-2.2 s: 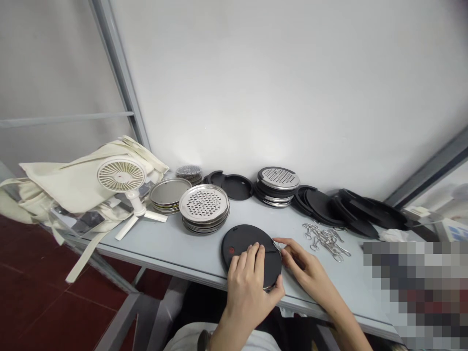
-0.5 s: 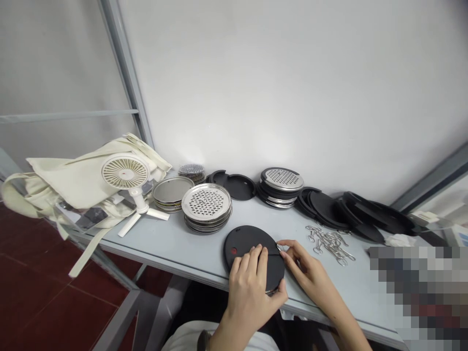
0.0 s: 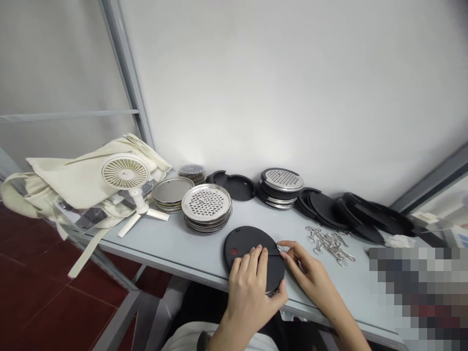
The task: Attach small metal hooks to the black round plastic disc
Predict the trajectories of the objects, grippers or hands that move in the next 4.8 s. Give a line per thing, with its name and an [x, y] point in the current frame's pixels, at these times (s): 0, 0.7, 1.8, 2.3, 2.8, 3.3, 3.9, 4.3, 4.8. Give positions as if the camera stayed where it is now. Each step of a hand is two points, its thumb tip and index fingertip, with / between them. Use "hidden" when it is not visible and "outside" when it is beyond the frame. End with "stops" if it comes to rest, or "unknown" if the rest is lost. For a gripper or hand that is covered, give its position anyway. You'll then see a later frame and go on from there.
right hand: [284, 254]/[279, 246] [285, 252]/[282, 246] [285, 252]/[285, 258] [285, 252]/[279, 240] [284, 253]/[277, 243] stops

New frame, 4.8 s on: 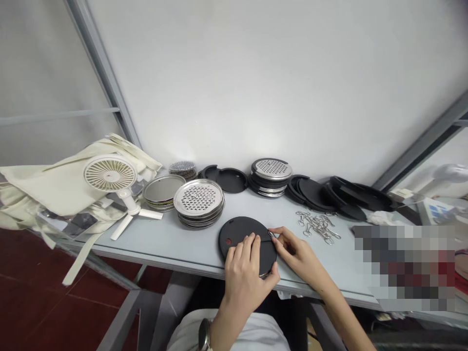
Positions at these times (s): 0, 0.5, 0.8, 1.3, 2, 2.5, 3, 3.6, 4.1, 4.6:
right hand: [273, 239]/[269, 233] [274, 239]/[270, 233] [274, 239]/[270, 231] [274, 239]/[271, 233] [276, 237]/[269, 230] [274, 239]/[270, 233] [276, 237]/[273, 233] [277, 238]/[278, 242] [277, 236]/[275, 237] [275, 235]/[269, 230]

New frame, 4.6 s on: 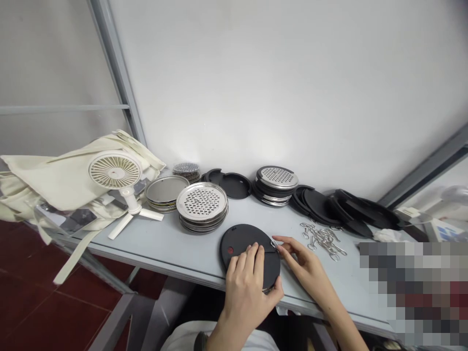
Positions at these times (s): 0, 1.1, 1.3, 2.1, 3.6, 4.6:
right hand: [280, 247]/[274, 240] [281, 249]/[273, 241] [280, 251]/[271, 241] [285, 245]/[282, 247] [275, 241]/[271, 242] [276, 242]/[274, 243]

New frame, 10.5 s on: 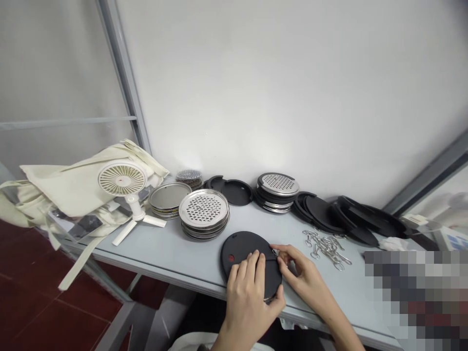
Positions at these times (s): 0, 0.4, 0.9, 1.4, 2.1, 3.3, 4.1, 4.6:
right hand: [278, 258]/[271, 246] [279, 258]/[272, 247] [279, 258]/[273, 248] [279, 251]/[277, 249] [278, 252]/[276, 254] [278, 257]/[272, 252] stops

